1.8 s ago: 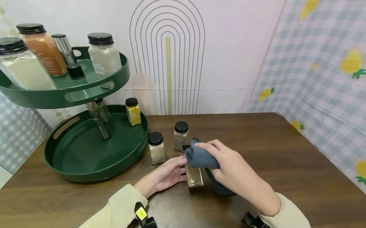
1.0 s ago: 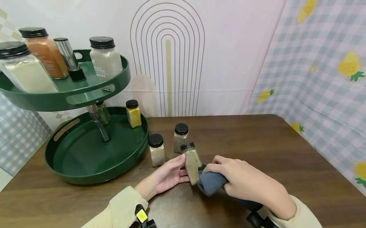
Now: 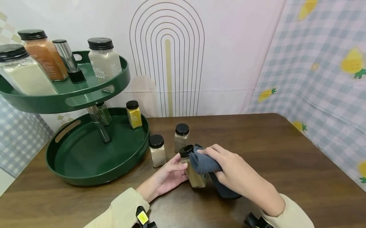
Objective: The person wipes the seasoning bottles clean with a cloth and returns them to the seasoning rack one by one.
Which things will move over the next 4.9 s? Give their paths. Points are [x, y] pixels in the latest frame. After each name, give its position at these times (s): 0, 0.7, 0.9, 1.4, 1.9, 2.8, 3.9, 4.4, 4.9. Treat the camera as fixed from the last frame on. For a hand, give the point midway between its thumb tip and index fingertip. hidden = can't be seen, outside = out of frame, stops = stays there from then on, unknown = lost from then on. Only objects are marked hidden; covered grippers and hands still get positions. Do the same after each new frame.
small glass jar of tan-brown seasoning with black lid: [193, 168] [191, 161] [192, 162] [194, 166] [192, 164] [197, 177] [193, 171] [191, 163] [190, 159]
blue-gray cloth: [207, 165] [218, 170] [216, 156] [212, 163] [218, 178] [202, 166] [207, 166] [213, 182] [216, 183]
left hand: [189, 158] [188, 151] [188, 153] [190, 157] [191, 154] [193, 159] [190, 159] [189, 154] [187, 151]
right hand: [209, 160] [223, 164] [218, 152] [213, 158] [221, 175] [208, 163] [213, 160] [217, 176] [220, 178]

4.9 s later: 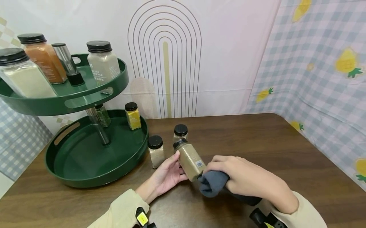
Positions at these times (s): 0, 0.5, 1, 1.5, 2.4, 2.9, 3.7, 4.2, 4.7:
small glass jar of tan-brown seasoning with black lid: [189, 160] [191, 160] [191, 165] [189, 167] [188, 171] stops
blue-gray cloth: [214, 183] [224, 164] [222, 163] [213, 158] [215, 163] [214, 156] [219, 166] [214, 159] [216, 164]
left hand: [186, 151] [191, 162] [190, 159] [187, 157] [192, 162] stops
right hand: [219, 177] [227, 158] [225, 158] [213, 150] [221, 159] [219, 152] [225, 163] [219, 154] [221, 161]

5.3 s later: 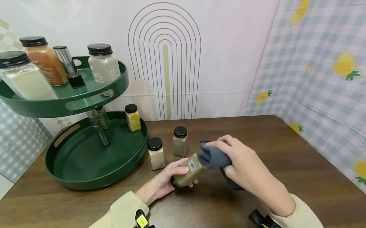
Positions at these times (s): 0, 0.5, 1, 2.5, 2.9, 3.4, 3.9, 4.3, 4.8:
small glass jar of tan-brown seasoning with black lid: [189, 172] [190, 175] [191, 171] [194, 179] [194, 178] [194, 177] [191, 179] [194, 178] [195, 177]
blue-gray cloth: [215, 157] [215, 165] [222, 155] [209, 165] [212, 168] [225, 173] [209, 170] [214, 168] [221, 170]
left hand: [195, 164] [195, 169] [195, 163] [199, 173] [198, 176] stops
right hand: [219, 153] [219, 161] [224, 152] [214, 159] [218, 164] [228, 167] [216, 163] [219, 163] [226, 166]

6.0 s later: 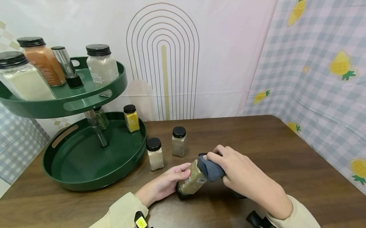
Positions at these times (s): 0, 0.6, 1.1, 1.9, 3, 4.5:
small glass jar of tan-brown seasoning with black lid: [192, 179] [191, 175] [189, 178] [191, 174] [189, 166] [185, 163]
blue-gray cloth: [212, 168] [222, 165] [208, 166] [215, 160] [223, 167] [207, 162]
left hand: [198, 170] [194, 165] [195, 169] [194, 168] [188, 159] [184, 158]
right hand: [217, 166] [226, 161] [213, 160] [219, 155] [228, 161] [214, 156]

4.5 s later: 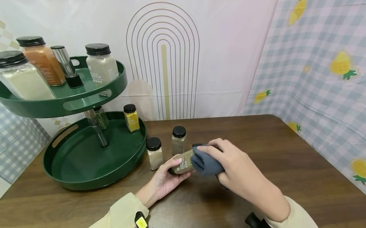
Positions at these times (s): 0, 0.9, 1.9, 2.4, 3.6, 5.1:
small glass jar of tan-brown seasoning with black lid: [185, 163] [187, 163] [187, 165] [185, 164] [171, 158] [114, 149]
blue-gray cloth: [207, 162] [218, 155] [216, 157] [208, 162] [217, 180] [241, 183]
left hand: [184, 157] [185, 158] [185, 159] [183, 159] [174, 147] [121, 143]
right hand: [214, 156] [222, 153] [219, 155] [214, 160] [203, 178] [121, 181]

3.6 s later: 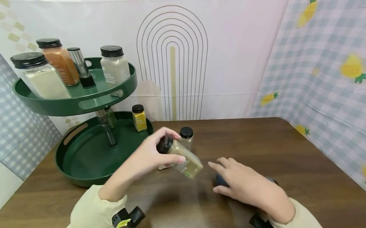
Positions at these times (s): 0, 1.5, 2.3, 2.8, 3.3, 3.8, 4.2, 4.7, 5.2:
small glass jar of tan-brown seasoning with black lid: [182, 158] [124, 148] [126, 153] [125, 153] [124, 155] stops
blue-gray cloth: [224, 181] [249, 185] [249, 185] [249, 185] [249, 185] [249, 185] [249, 185] [232, 178] [237, 169]
small glass jar of cream powder with black lid: [164, 166] [164, 166] [164, 166] [164, 166] [164, 166] [164, 166] [164, 166] [166, 154] [171, 152]
left hand: [183, 147] [130, 142] [132, 151] [132, 152] [131, 152] [144, 133] [164, 146] [166, 152] [173, 151]
right hand: [210, 178] [130, 179] [131, 184] [133, 187] [141, 183] [188, 167] [225, 170] [230, 179] [225, 155]

